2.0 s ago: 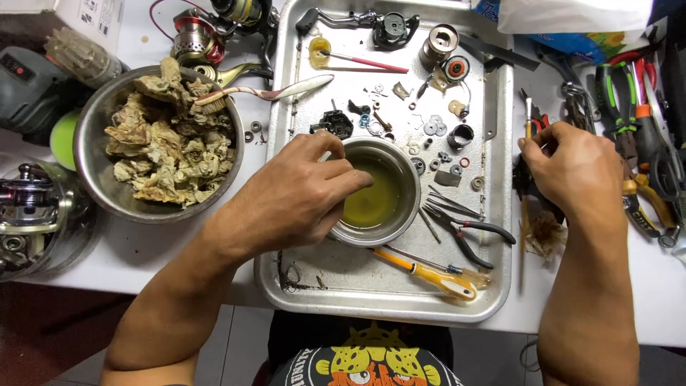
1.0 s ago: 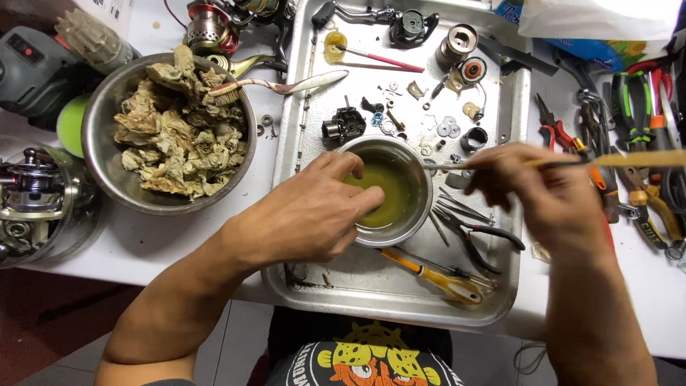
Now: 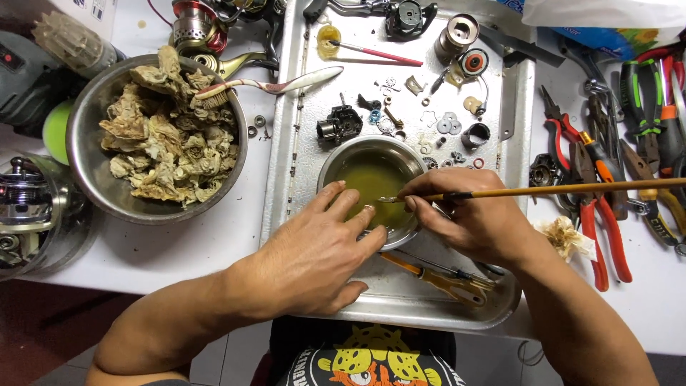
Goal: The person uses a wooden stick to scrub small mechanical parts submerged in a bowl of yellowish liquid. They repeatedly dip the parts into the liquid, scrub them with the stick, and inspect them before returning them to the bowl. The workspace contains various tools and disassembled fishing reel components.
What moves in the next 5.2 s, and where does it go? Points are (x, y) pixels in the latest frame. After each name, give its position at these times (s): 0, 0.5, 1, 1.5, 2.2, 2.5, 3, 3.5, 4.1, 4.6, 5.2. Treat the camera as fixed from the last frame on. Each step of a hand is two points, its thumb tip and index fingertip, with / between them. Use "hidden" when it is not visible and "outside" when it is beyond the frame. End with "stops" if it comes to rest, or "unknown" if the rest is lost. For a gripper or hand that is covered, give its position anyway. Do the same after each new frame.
long wooden-handled brush: (547, 190) (547, 181) (545, 162) (546, 163) (549, 158) (550, 156) (552, 148) (551, 152) (552, 162) (551, 158) (549, 142)
left hand: (365, 289)/(377, 231) (373, 284)/(382, 223) (374, 284)/(381, 218) (385, 288)/(383, 215) stops
right hand: (408, 203)/(402, 193) (397, 195)/(393, 183) (397, 187)/(396, 177) (398, 188)/(397, 178) (398, 189)/(399, 179) (398, 190)/(400, 182) (399, 189)/(399, 182) (400, 190)/(399, 180) (396, 187)/(395, 179) (395, 188)/(396, 178) (398, 186)/(400, 183)

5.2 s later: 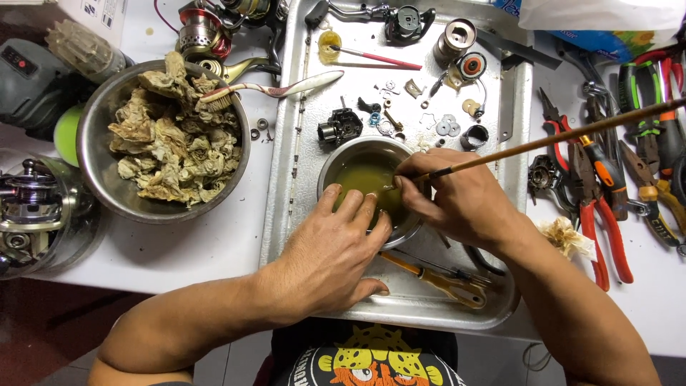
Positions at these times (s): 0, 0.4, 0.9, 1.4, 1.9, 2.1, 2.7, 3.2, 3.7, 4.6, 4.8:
long wooden-handled brush: (544, 142) (545, 152) (545, 150) (547, 143) (546, 151) (545, 153) (546, 164) (545, 161) (544, 150) (545, 145) (544, 151)

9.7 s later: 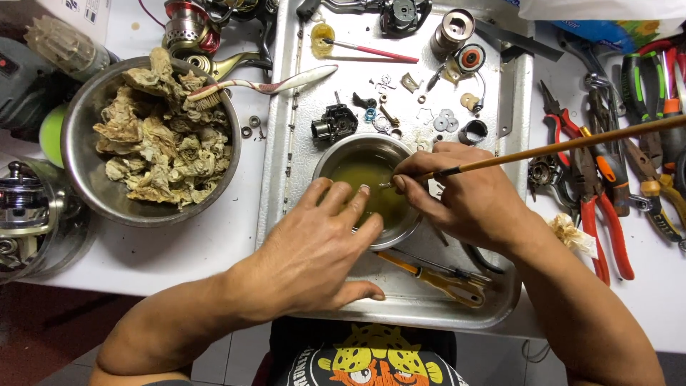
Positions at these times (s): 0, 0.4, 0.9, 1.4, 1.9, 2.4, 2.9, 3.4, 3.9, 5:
long wooden-handled brush: (544, 150) (546, 154) (546, 155) (540, 157) (535, 175) (532, 184) (532, 167) stops
left hand: (387, 296)/(374, 220) (385, 291)/(366, 217) (378, 291)/(367, 217) (345, 267)/(362, 190) (342, 261)/(359, 181) (340, 262)/(355, 189) (352, 270)/(362, 199) (366, 268)/(358, 203) (366, 269)/(353, 209) (369, 271)/(350, 209)
right hand: (398, 185)/(398, 175) (394, 185)/(393, 177) (399, 182)/(399, 174) (396, 186)/(396, 174) (388, 196)/(385, 187) (385, 202)/(379, 194) (386, 200)/(384, 190) (384, 202)/(383, 192) (383, 201)/(382, 187) (381, 197)/(378, 187)

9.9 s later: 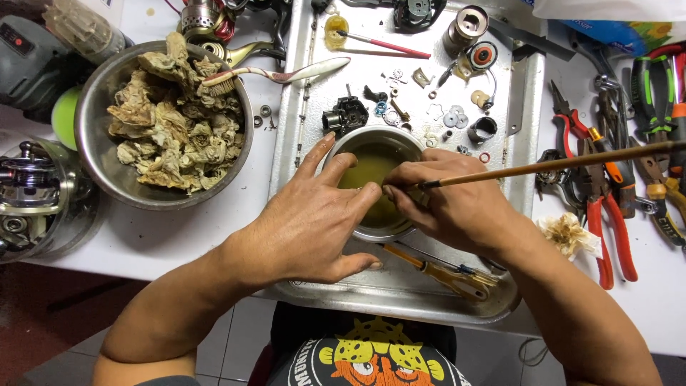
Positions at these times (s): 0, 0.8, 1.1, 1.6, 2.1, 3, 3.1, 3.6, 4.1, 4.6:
long wooden-handled brush: (544, 166) (548, 153) (559, 109) (427, 138) (388, 152) stops
small metal reel part: hidden hidden hidden hidden hidden (397, 199) (396, 193) (402, 187) (386, 181) (385, 185)
left hand: (381, 266)/(363, 204) (381, 266)/(365, 200) (378, 251)/(378, 193) (366, 194)/(353, 195) (371, 193)/(364, 189) (391, 201)/(391, 196) (392, 192)/(397, 186) (393, 191)/(391, 171) (384, 187)/(371, 150) (382, 185)/(371, 144)
right hand: (391, 192)/(391, 186) (402, 180)/(399, 172) (465, 154)/(466, 156) (458, 195)/(492, 191) (424, 195)/(454, 186) (416, 201)/(429, 182) (404, 206)/(419, 181) (400, 192)/(406, 178) (398, 213)/(405, 171) (418, 220)/(415, 174)

